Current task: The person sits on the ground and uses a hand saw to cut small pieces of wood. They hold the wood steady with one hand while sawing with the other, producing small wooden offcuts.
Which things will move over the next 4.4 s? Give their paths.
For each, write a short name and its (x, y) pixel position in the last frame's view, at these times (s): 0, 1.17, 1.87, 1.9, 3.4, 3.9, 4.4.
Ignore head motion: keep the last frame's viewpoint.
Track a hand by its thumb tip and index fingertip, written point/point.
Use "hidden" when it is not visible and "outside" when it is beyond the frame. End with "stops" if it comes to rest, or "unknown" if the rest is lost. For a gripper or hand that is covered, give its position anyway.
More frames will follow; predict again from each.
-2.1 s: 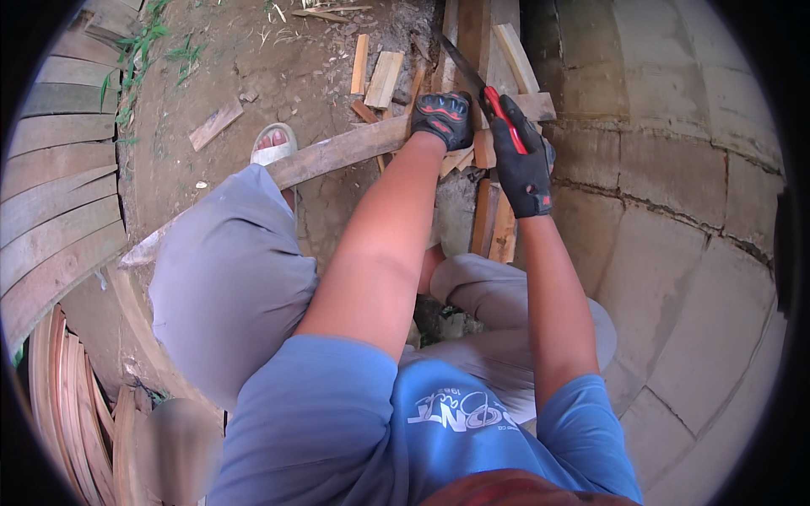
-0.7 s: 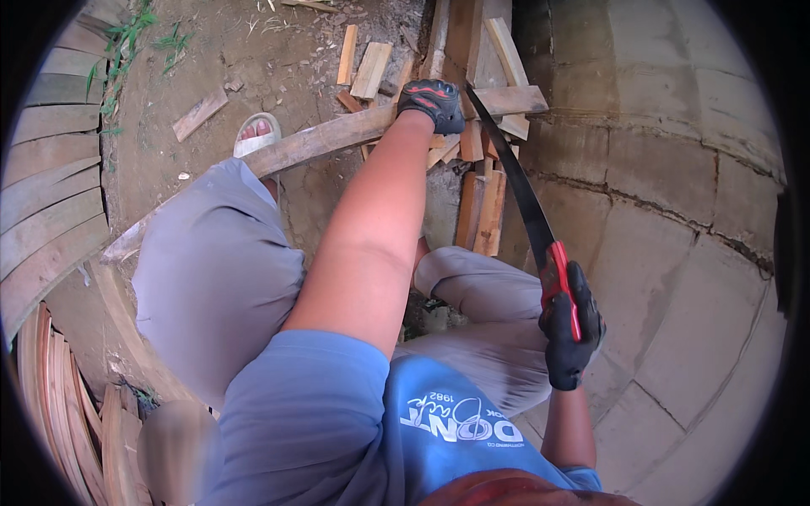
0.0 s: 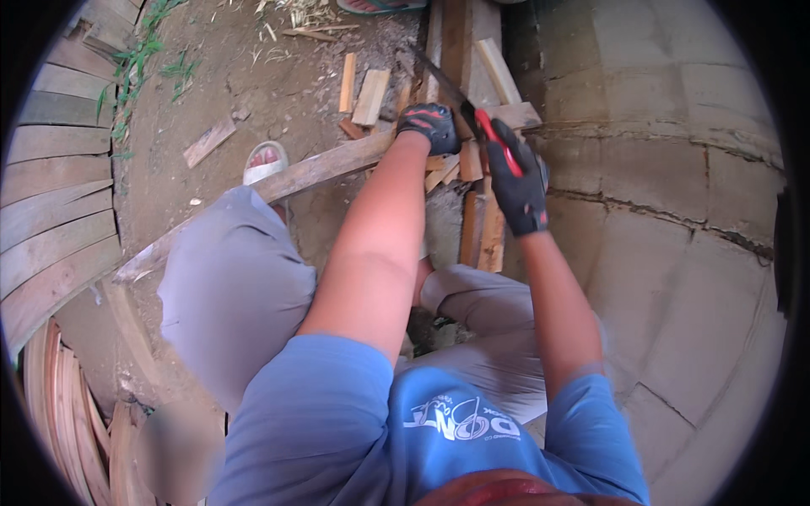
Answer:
hand saw with red handle: (471, 114) (523, 210) (465, 94) (466, 95) (519, 193) (455, 86) (522, 212)
right hand: (494, 145)/(497, 123) (553, 259)/(556, 235) (482, 117)/(484, 101) (485, 119)/(487, 104) (549, 239)/(554, 212) (469, 106)/(472, 90) (548, 265)/(554, 237)

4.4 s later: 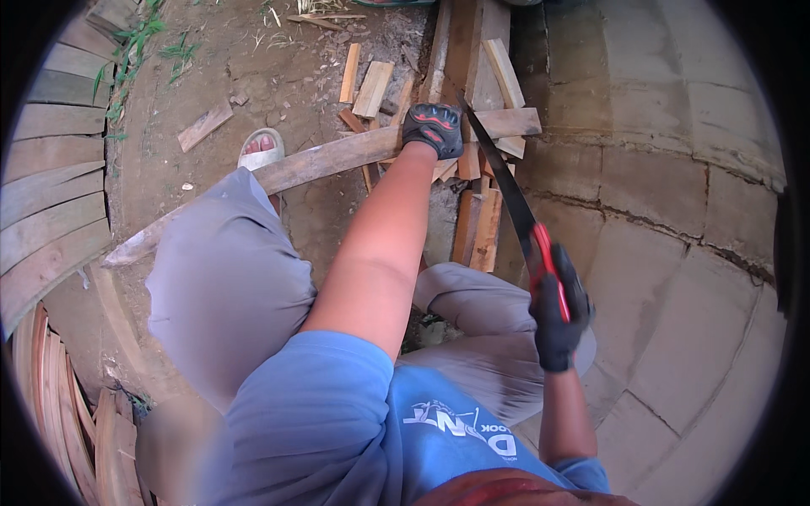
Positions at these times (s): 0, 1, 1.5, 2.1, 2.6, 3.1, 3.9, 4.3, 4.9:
hand saw with red handle: (524, 218) (518, 201) (492, 154) (494, 141) (497, 143) (478, 146) (485, 153) (483, 150) (503, 149)
long wooden plank: (327, 158) (333, 154) (332, 148) (337, 142) (325, 139) (299, 153) (317, 153) (316, 151) (313, 147)
left hand: (450, 137)/(447, 124) (451, 137)/(446, 123) (448, 137)/(431, 116) (452, 129)/(438, 109) (452, 140)/(447, 104) (431, 145)/(426, 111) (404, 144)/(405, 108) (406, 131)/(401, 113) (405, 131)/(401, 115)
right hand: (546, 273)/(553, 245) (536, 243)/(539, 221) (484, 197)/(495, 161) (484, 175)/(496, 141) (484, 179)/(500, 140) (469, 187)/(483, 145) (476, 187)/(486, 145) (476, 188)/(487, 146) (502, 178)/(517, 147)

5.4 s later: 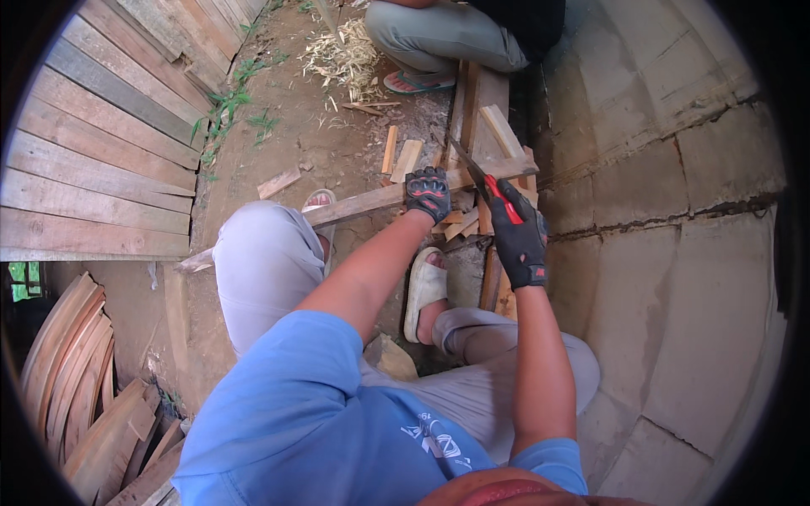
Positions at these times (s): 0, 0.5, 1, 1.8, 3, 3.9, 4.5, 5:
hand saw with red handle: (485, 181) (475, 177) (508, 235) (473, 160) (471, 154) (464, 153) (501, 208) (483, 178)
left hand: (441, 193)/(437, 178) (437, 192)/(436, 182) (452, 193)/(450, 188) (448, 191)/(446, 183) (449, 193)/(448, 189) stops
right hand: (498, 200)/(502, 185) (490, 209)/(494, 192) (528, 280)/(538, 261) (488, 181)/(494, 169) (486, 164)/(491, 153) (481, 162)/(488, 156) (528, 237)/(535, 221) (506, 196)/(511, 181)

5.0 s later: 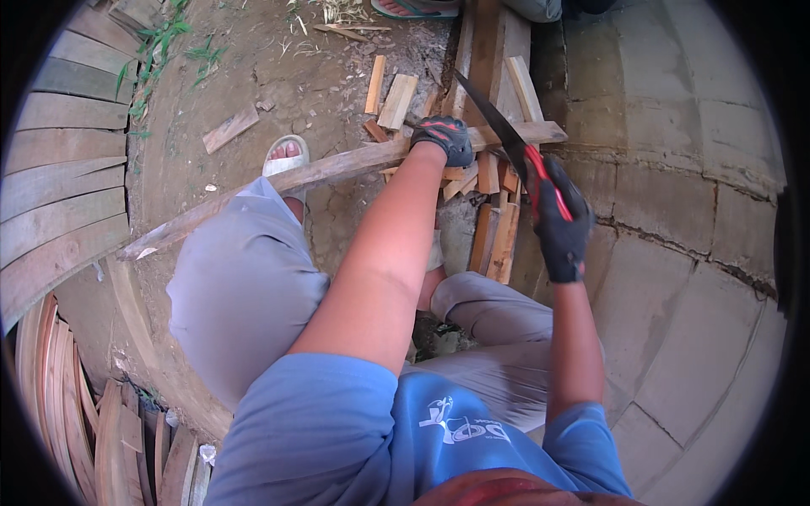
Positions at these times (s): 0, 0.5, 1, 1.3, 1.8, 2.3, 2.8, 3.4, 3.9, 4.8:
hand saw with red handle: (520, 152) (504, 121) (554, 227) (522, 148) (483, 96) (521, 152) (533, 184) (483, 97) (563, 235) (490, 112)
right hand: (549, 183)/(551, 163) (527, 143)/(528, 127) (580, 276)/(587, 250) (553, 175)/(554, 158) (499, 112)/(503, 103) (551, 186)/(554, 166) (562, 222)/(565, 199) (501, 105)/(504, 97) (591, 282)/(596, 256) (511, 131)/(516, 120)

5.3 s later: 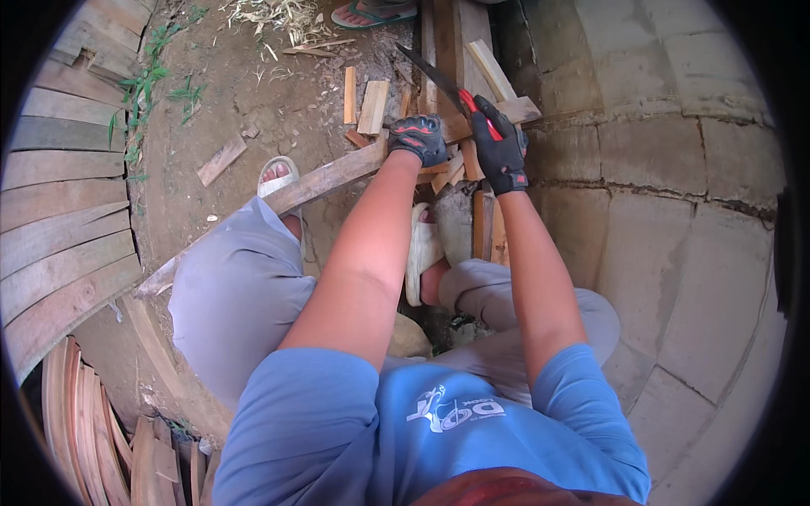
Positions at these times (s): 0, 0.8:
hand saw with red handle: (459, 99) (525, 189)
right hand: (477, 116)/(478, 102) (555, 228)/(555, 207)

